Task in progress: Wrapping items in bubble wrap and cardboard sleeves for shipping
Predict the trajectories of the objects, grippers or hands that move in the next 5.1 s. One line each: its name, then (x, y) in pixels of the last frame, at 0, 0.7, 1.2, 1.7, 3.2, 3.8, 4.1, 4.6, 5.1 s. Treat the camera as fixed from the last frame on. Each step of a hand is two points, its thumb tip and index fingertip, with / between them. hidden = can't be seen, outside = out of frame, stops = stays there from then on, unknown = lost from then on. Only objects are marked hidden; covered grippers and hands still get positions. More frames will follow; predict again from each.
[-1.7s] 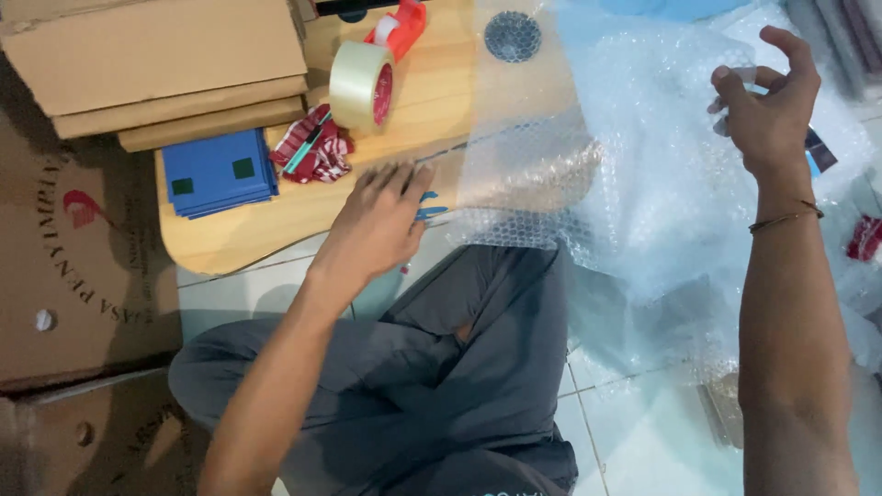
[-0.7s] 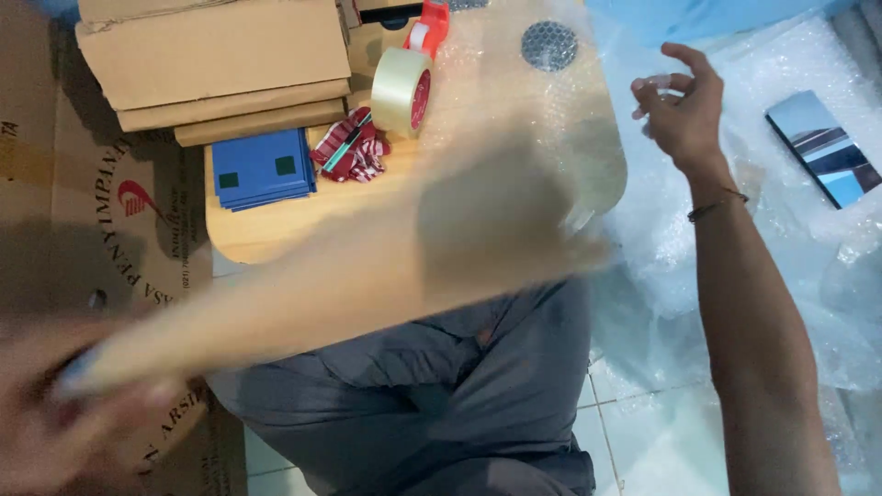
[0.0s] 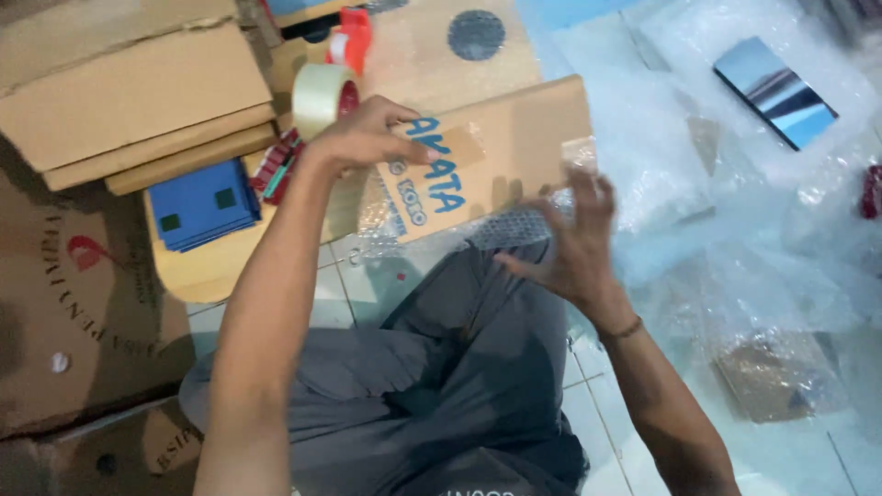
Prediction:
flat cardboard package with blue lettering: (485, 158) (471, 133) (468, 145) (461, 140) (461, 168) (467, 160) (459, 157) (465, 151) (469, 154)
clear bubble wrap sheet: (489, 110) (489, 110) (489, 110) (460, 121) (466, 114) (457, 104) (447, 105) (457, 109) (469, 102)
left hand: (432, 162)/(429, 144) (434, 221)/(456, 134) (407, 215)/(445, 150) (408, 206)/(436, 145) (411, 221)/(444, 182) (419, 218)/(449, 180) (419, 208)/(450, 177) (419, 210)/(445, 171) (428, 227)/(436, 209)
right hand: (498, 246)/(531, 194) (502, 253)/(478, 156) (507, 233)/(492, 203) (498, 248)/(486, 203) (432, 97)/(432, 41) (399, 89)/(389, 37) (412, 70)/(404, 34) (488, 252)/(485, 174) (524, 208)/(521, 201)

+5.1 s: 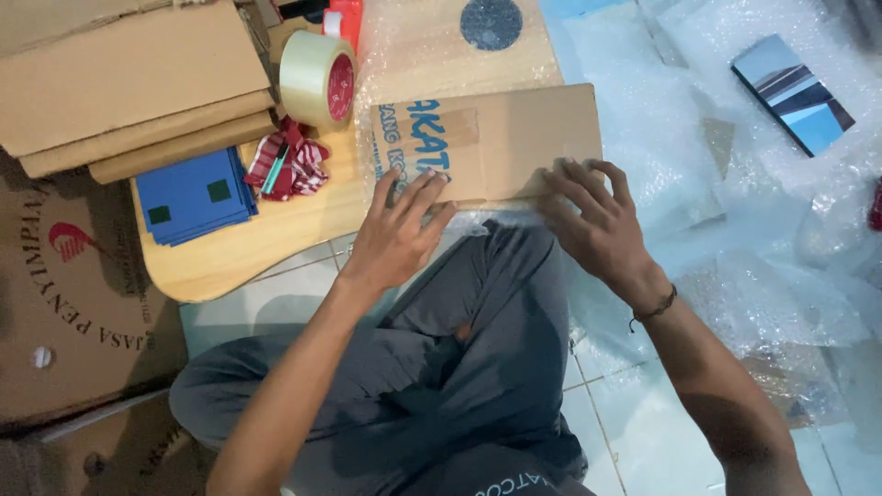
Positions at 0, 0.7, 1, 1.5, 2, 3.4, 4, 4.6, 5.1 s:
small red tape dispenser: (343, 19) (343, 19) (343, 19) (343, 19) (343, 19) (343, 19) (343, 19) (343, 19) outside
left hand: (442, 222)/(452, 204) (444, 181)/(445, 180) (441, 177)/(442, 177) (442, 173)/(439, 175) (435, 170)/(432, 174) (469, 199)/(459, 185) (455, 180)/(454, 171) (477, 215)/(469, 185) (355, 7)/outside
right hand: (544, 204)/(541, 198) (595, 204)/(576, 187) (622, 183)/(603, 178) (647, 187)/(620, 184) (597, 159)/(601, 132) (467, 170)/(487, 116) (474, 167)/(475, 112) stops

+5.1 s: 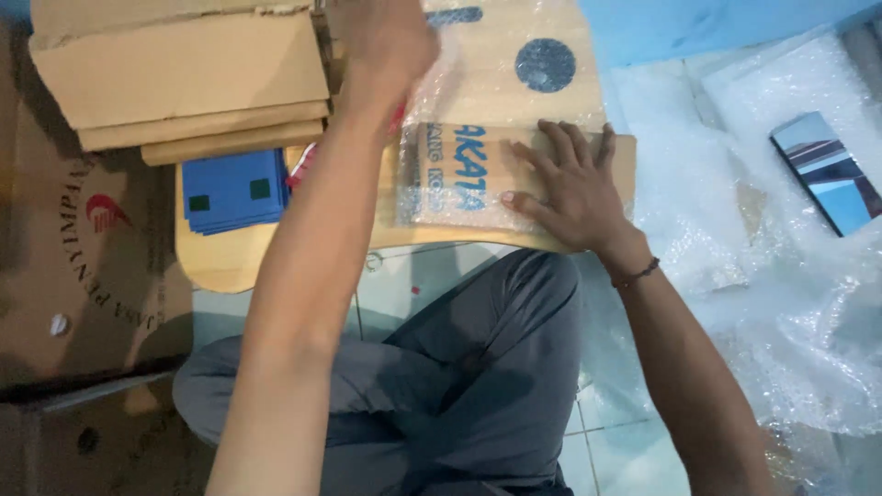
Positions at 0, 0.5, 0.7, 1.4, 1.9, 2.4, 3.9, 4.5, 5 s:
flat cardboard package with blue lettering: (524, 179) (531, 182) (529, 186) (516, 180) (516, 180) (516, 180) (516, 180) (516, 180) (503, 182)
small red tape dispenser: (410, 21) outside (443, 26) (529, 136) (530, 134) (531, 129) (564, 147) (558, 146) (490, 108)
left hand: (413, 28)/(405, 8) (413, 23)/outside outside (530, 157)/(510, 104) (525, 166)/(531, 111) (515, 153)/(516, 94) (539, 173)/(534, 119) (534, 161)/(527, 108) (478, 143)/(442, 72)
right hand: (509, 197)/(515, 144) (509, 202)/(517, 152) (509, 203)/(515, 154) (571, 160)/(590, 107) (553, 156)/(562, 160) (577, 154)/(572, 161) (610, 155)/(615, 170) (620, 149)/(620, 158) (570, 185)/(593, 146)

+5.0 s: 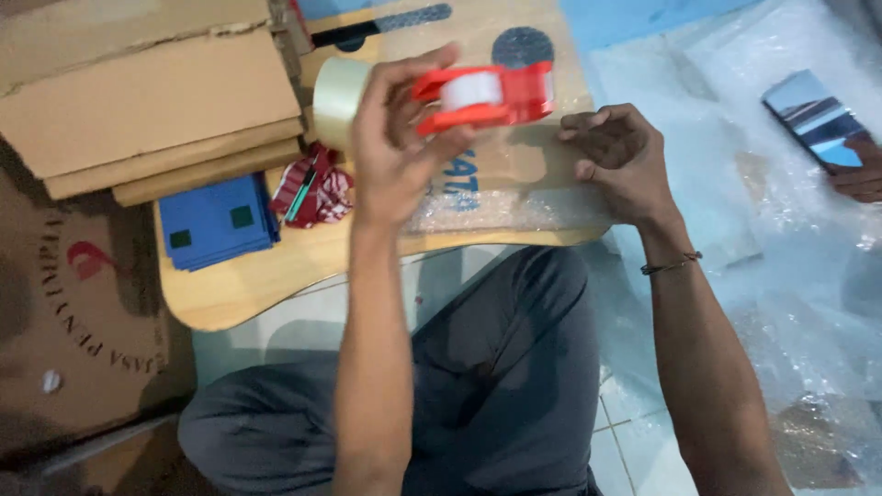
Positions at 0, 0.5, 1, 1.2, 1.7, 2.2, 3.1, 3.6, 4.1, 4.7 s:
flat cardboard package with blue lettering: (503, 174) (510, 172) (522, 168) (529, 170) (530, 166) (528, 167) stops
clear bubble wrap sheet: (504, 110) (507, 111) (515, 110) (520, 113) (521, 109) (521, 111) (519, 123) (518, 120) stops
small red tape dispenser: (482, 96) (328, 218) (333, 226) stops
left hand: (473, 134)/(428, 64) (336, 250)/(286, 229) (562, 153)/(554, 128) (571, 139)/(566, 141) (511, 144)/(503, 143) (500, 141)/(498, 147) (477, 183)/(473, 182) (480, 185)/(474, 169) (493, 210)/(482, 187) (492, 220)/(493, 183)
right hand: (573, 169)/(591, 127) (532, 196)/(565, 131) (538, 196)/(567, 131) (538, 201)/(564, 132) (531, 198)/(569, 109) (501, 196)/(517, 159) (503, 193)/(516, 161) (503, 193)/(516, 162) (501, 193)/(516, 163) (546, 152)/(529, 144)

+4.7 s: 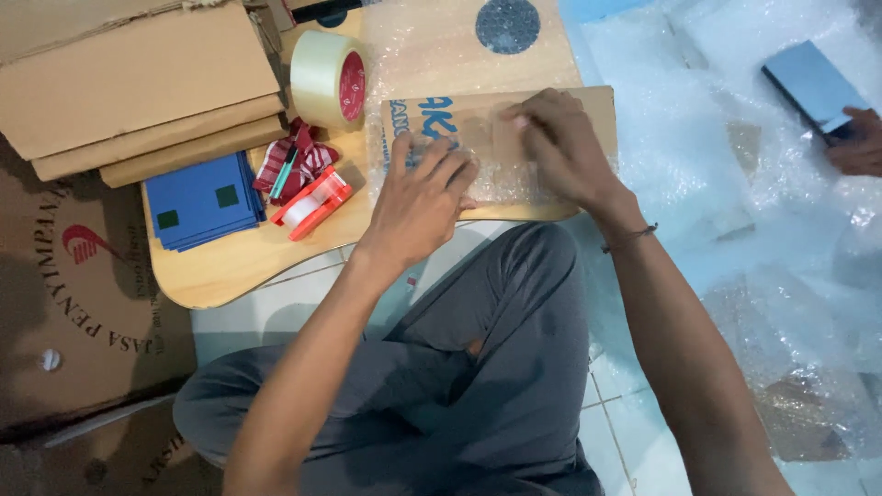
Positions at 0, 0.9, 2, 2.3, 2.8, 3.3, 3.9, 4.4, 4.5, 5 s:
small red tape dispenser: (313, 204) (313, 204) (512, 115) (509, 118) (516, 135) stops
left hand: (471, 198)/(472, 160) (421, 214)/(408, 171) (513, 144)/(505, 85) (505, 152)/(506, 97) (517, 157)/(523, 113) (517, 157)/(535, 118) (518, 157)/(535, 118) (523, 152)/(528, 114) (526, 150)/(527, 112) (516, 155)/(518, 114)
right hand: (524, 127)/(508, 120) (523, 162)/(538, 151) (550, 138)/(566, 86) (599, 105)/(577, 84) (555, 137)/(545, 113) (545, 137)/(548, 115) (556, 140)/(562, 133) (573, 122)/(572, 134) (575, 121)/(573, 134) (581, 123)/(579, 134)

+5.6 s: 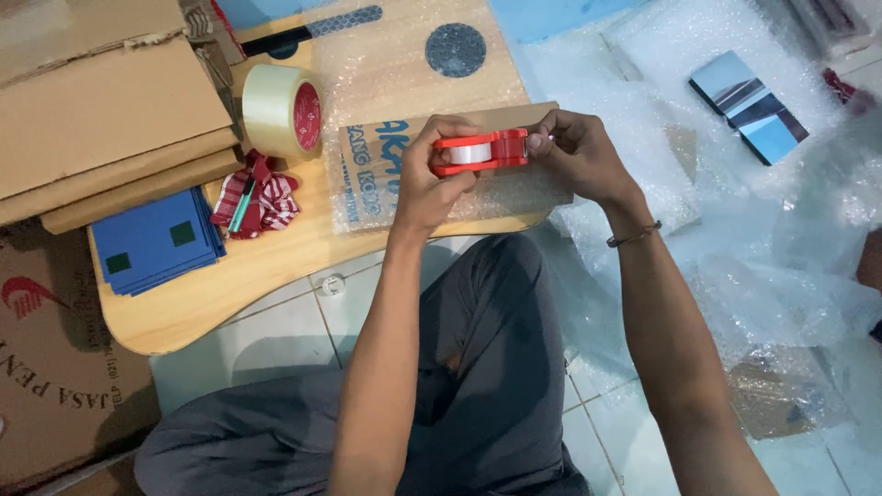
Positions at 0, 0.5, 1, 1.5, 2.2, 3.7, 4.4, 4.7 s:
small red tape dispenser: (481, 152) (488, 154) (464, 146) (451, 128) (286, 233) (297, 240) stops
left hand: (477, 176)/(478, 133) (485, 181)/(483, 137) (470, 175)/(449, 125) (459, 156)/(433, 108) (304, 256)/(263, 232) (491, 176)/(489, 179) (489, 181)/(494, 175) (489, 180)/(495, 167)
right hand: (530, 144)/(537, 152) (521, 149)/(534, 152) (524, 143)/(525, 132) (491, 194)/(497, 113) (498, 188)/(505, 121) (515, 180)/(511, 157) (507, 198)/(522, 169) (508, 187)/(524, 142)

